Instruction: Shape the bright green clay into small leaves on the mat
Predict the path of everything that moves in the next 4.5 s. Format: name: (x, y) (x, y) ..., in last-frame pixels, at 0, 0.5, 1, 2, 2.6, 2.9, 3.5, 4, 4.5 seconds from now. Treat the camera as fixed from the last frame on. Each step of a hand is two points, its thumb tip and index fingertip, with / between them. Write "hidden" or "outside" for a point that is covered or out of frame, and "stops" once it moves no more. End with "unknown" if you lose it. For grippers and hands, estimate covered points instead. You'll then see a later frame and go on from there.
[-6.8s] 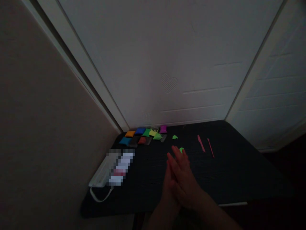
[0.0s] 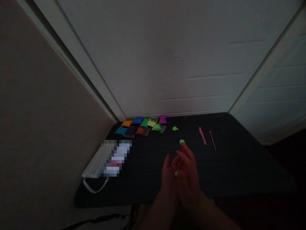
small bright green clay piece: (176, 173) (165, 141) (173, 140) (174, 136) (176, 139) stops
left hand: (173, 154)/(183, 152) (158, 128)/(167, 128) (166, 127)/(176, 126) (174, 136)/(175, 135) (175, 139)/(179, 137) (176, 140)/(180, 136) (176, 140)/(179, 140) stops
right hand: (181, 172)/(178, 153) (183, 137)/(180, 135) (174, 143)/(173, 140) (178, 141)/(177, 134) (179, 142)/(175, 136) stops

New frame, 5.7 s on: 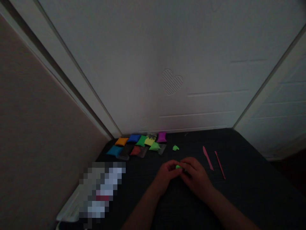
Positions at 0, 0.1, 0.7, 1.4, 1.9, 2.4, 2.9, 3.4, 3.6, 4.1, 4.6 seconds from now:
left hand: (182, 171)/(182, 167) (182, 171)/(182, 168) (183, 171)/(181, 165) (181, 167)/(181, 163) (181, 167)/(181, 165) (181, 168)/(181, 161) (181, 167)/(181, 162) (182, 170)/(182, 166) (183, 172)/(184, 166) (183, 174)/(185, 169) (184, 175)/(186, 170)

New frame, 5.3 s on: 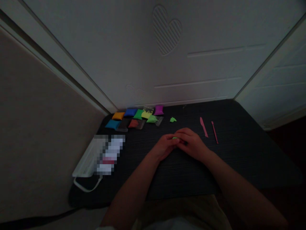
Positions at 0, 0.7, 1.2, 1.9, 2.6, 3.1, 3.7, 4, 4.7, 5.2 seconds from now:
small bright green clay piece: (175, 139) (175, 139) (175, 139) (178, 130) stops
left hand: (180, 140)/(183, 139) (180, 142)/(182, 140) (181, 142)/(183, 140) (176, 133)/(176, 130) (176, 134)/(177, 130) (175, 134)/(175, 131) (175, 134)/(175, 131) (175, 134)/(174, 132) (173, 136)/(175, 131) (175, 134)/(177, 131)
right hand: (177, 142)/(172, 137) (178, 143)/(171, 137) (178, 143)/(171, 137) (180, 135)/(178, 127) (180, 135)/(177, 132) (180, 134)/(177, 131) stops

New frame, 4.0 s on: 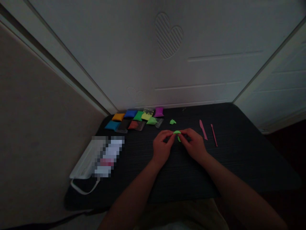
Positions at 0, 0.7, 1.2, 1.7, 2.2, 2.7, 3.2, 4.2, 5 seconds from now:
right hand: (181, 136)/(178, 133) (181, 136)/(178, 133) (181, 136)/(178, 132) (177, 134)/(176, 129) (175, 135)/(172, 130) (177, 135)/(175, 132) (179, 133)/(177, 132) (177, 135)/(174, 132) (177, 135)/(174, 129)

